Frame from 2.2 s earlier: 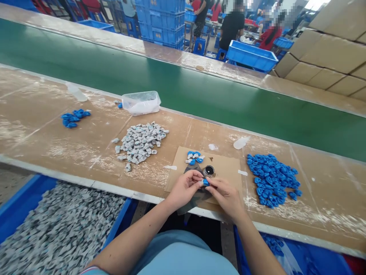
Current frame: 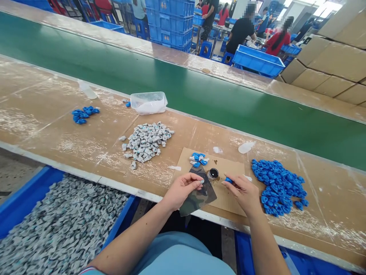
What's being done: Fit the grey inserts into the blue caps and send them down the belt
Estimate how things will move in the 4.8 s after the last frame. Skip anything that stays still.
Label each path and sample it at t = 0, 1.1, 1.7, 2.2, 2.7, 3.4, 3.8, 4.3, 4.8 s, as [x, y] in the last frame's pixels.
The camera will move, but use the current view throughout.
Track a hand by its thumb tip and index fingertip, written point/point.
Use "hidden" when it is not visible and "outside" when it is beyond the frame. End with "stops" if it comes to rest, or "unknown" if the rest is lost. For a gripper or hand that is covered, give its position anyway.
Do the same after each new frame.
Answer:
blue cap: [228, 180] [219, 174] [210, 186] [212, 189] [193, 158] hidden hidden hidden hidden
grey insert: [201, 185] [202, 183] [204, 186] [208, 190] [189, 156] hidden hidden hidden hidden
blue cap: hidden hidden hidden hidden hidden [252, 179] [237, 179] [218, 174] [217, 180]
grey insert: hidden hidden hidden hidden hidden hidden [181, 164] [201, 181] [205, 183]
left hand: [204, 181]/[202, 181] [206, 185]/[203, 182] [207, 189]/[204, 179] [212, 191]/[208, 185] [189, 160]/[189, 152] [160, 155]/[165, 153] [180, 165]/[181, 162] [204, 184]/[202, 181] [207, 186]/[204, 178]
right hand: [224, 181]/[222, 176] [220, 176]/[217, 173] [214, 190]/[209, 185] [212, 192]/[208, 187] [267, 175]/[265, 176] [248, 178]/[248, 178] [237, 181]/[236, 177] [221, 177]/[216, 173] [220, 183]/[216, 177]

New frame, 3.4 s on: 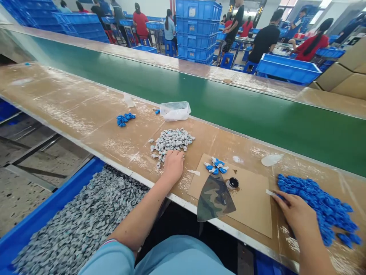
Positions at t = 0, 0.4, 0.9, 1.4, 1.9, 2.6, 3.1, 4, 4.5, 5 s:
blue cap: [277, 195] [260, 192] [238, 184] [237, 189] [230, 196] [208, 166] hidden hidden hidden hidden
grey insert: hidden [201, 168] [220, 188] [224, 190] [225, 196] [204, 165] hidden hidden hidden hidden
blue cap: hidden hidden hidden hidden hidden hidden hidden [239, 185] [228, 192] [229, 197]
grey insert: hidden hidden hidden hidden hidden hidden hidden [211, 183] [222, 192] [225, 197]
left hand: [181, 158]/[185, 157] [200, 169]/[201, 167] [223, 191]/[220, 188] [226, 194]/[223, 185] [228, 199]/[228, 189] [202, 169]/[204, 161] [177, 156]/[181, 155] [217, 187]/[215, 181] [227, 195]/[226, 190] [225, 198]/[230, 193]
right hand: [273, 193]/[272, 194] [260, 194]/[258, 189] [241, 187]/[235, 182] [240, 193]/[236, 187] [233, 200]/[229, 196] [286, 199]/[282, 193] unknown

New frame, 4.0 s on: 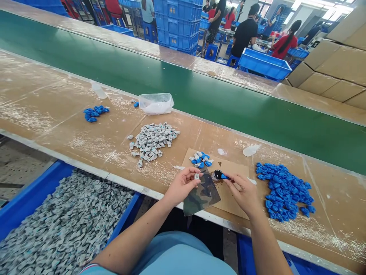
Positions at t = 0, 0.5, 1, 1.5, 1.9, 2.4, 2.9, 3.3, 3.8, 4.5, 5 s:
blue cap: [223, 176] [213, 185] [214, 189] [215, 191] [215, 193] [218, 190] [213, 184] [195, 161] hidden hidden hidden
grey insert: [197, 177] [208, 186] [210, 190] [211, 191] [211, 193] [213, 191] [209, 184] [191, 159] hidden hidden hidden
blue cap: hidden hidden hidden hidden hidden hidden hidden hidden [258, 179] [223, 176] [225, 179]
left hand: [203, 181]/[200, 175] [212, 188]/[211, 182] [210, 191]/[215, 185] [215, 194]/[211, 189] [218, 197]/[212, 192] [219, 192]/[215, 191] [209, 184]/[210, 187] [191, 164]/[192, 157] [160, 156]/[165, 153] [169, 158]/[172, 159] [200, 182]/[201, 176]
right hand: [226, 179]/[220, 174] [217, 188]/[213, 184] [216, 193]/[212, 190] [218, 194]/[215, 190] [219, 196]/[214, 192] [219, 195]/[219, 189] [233, 187]/[229, 183] [254, 175]/[256, 177] [253, 179]/[254, 176] [225, 179]/[220, 174] [226, 182]/[222, 177]

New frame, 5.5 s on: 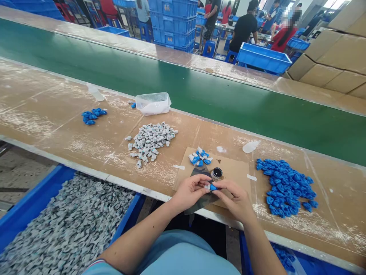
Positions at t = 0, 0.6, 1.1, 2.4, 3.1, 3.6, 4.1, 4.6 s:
cluster of assembled blue and grey pieces: [200, 157] [200, 157] [200, 157] [226, 108] [242, 117] stops
blue cap: [213, 187] [214, 189] [200, 159] hidden hidden hidden hidden hidden
grey insert: [208, 186] [209, 190] [196, 159] hidden hidden hidden hidden hidden
left hand: [210, 191]/[211, 182] [215, 191]/[212, 185] [197, 160]/[196, 156] [218, 114]/[219, 109] [195, 171]/[192, 162] [195, 172]/[193, 164] [190, 172]/[192, 163] [155, 161]/[158, 159]
right hand: [215, 190]/[211, 187] [215, 193]/[212, 188] [275, 180]/[273, 179] [220, 190]/[218, 191] [283, 214]/[296, 207] [259, 196]/[267, 187] [250, 193]/[248, 187] [245, 190]/[244, 185]

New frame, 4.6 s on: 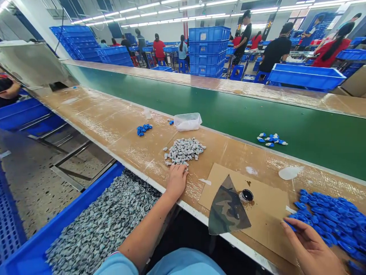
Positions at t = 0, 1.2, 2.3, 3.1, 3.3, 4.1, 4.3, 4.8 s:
blue cap: [290, 225] [254, 197] [250, 204] [230, 160] stops
grey insert: hidden [230, 197] [245, 201] [232, 158] stops
blue cap: hidden hidden hidden [301, 239] [291, 230] [255, 198] [253, 201] [247, 208]
grey insert: hidden hidden hidden hidden hidden [231, 198] [237, 201] [240, 207]
left hand: [185, 171]/[187, 170] [228, 201]/[233, 198] [244, 204]/[242, 197] [199, 161]/[204, 160] [196, 159]/[201, 160] [233, 201]/[235, 197] [239, 205]/[237, 196] [243, 212]/[245, 200]
right hand: [284, 224]/[282, 218] [257, 202]/[252, 195] [261, 221]/[256, 213] [296, 238]/[300, 239] unknown

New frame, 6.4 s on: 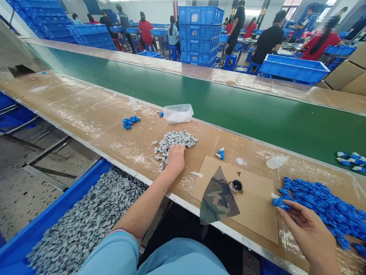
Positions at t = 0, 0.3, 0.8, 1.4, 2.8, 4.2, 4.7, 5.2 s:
blue cap: [283, 205] [265, 199] [248, 188] [244, 187] [224, 165] [218, 158] stops
grey insert: hidden hidden [197, 160] [221, 186] [220, 163] [214, 156] stops
blue cap: hidden hidden hidden hidden [276, 201] [260, 197] [249, 191] [242, 186]
grey insert: hidden hidden hidden hidden hidden [218, 186] [225, 190] [224, 190]
left hand: [179, 152]/[187, 152] [180, 154]/[186, 154] [197, 161]/[201, 161] [222, 190]/[225, 184] [222, 167]/[221, 163] [222, 187]/[223, 184] [229, 194]/[226, 188] [228, 194]/[226, 189]
right hand: [280, 209]/[281, 202] [265, 201]/[263, 196] [250, 192]/[247, 186] [245, 191]/[242, 185] [277, 197]/[274, 197] [255, 196]/[255, 195] [249, 194]/[245, 187] [245, 190]/[239, 185]

